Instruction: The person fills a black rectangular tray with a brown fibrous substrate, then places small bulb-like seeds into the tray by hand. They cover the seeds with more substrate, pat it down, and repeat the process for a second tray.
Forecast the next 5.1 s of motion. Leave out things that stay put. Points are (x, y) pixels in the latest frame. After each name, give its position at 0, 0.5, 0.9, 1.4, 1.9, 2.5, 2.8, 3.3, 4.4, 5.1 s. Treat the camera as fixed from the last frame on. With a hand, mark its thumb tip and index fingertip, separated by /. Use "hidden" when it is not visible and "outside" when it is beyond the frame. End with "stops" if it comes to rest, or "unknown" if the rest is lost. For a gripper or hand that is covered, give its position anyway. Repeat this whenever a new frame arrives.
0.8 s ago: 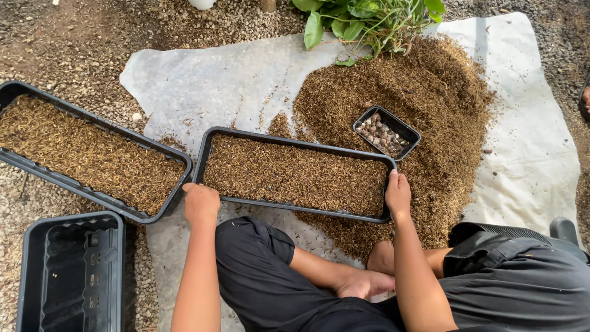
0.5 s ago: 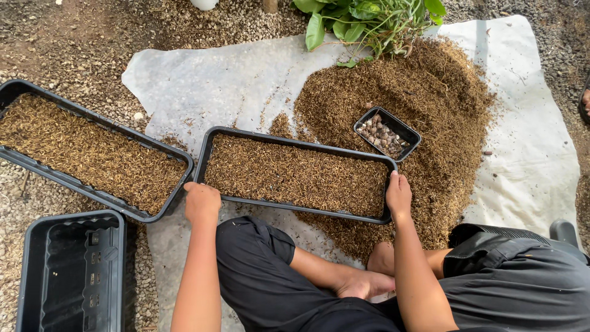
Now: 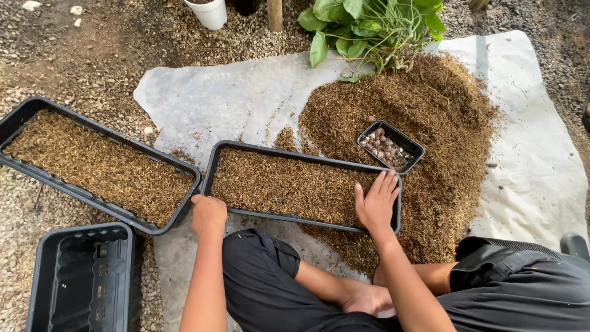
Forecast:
black rectangular tray filled with substrate: (301, 187) (303, 188) (304, 189) (304, 189) (304, 189) (310, 187) (309, 189) (306, 192) (245, 144) (247, 145)
left hand: (208, 199)/(200, 203) (208, 198)/(200, 202) (208, 199)/(203, 204) (211, 199)/(203, 204) (212, 201)/(206, 202) (212, 198)/(203, 199) (212, 197)/(206, 201) (218, 197)/(215, 210) (208, 167)/(185, 164) (203, 190)/(193, 183)
right hand: (360, 183)/(385, 171) (338, 191)/(366, 177) (408, 173)/(406, 177) (402, 218)/(405, 214) (420, 150)/(415, 153) (227, 192)/(221, 169) (241, 185)/(238, 162) (391, 169)/(405, 174) (323, 165)/(321, 171) (324, 163)/(322, 174)

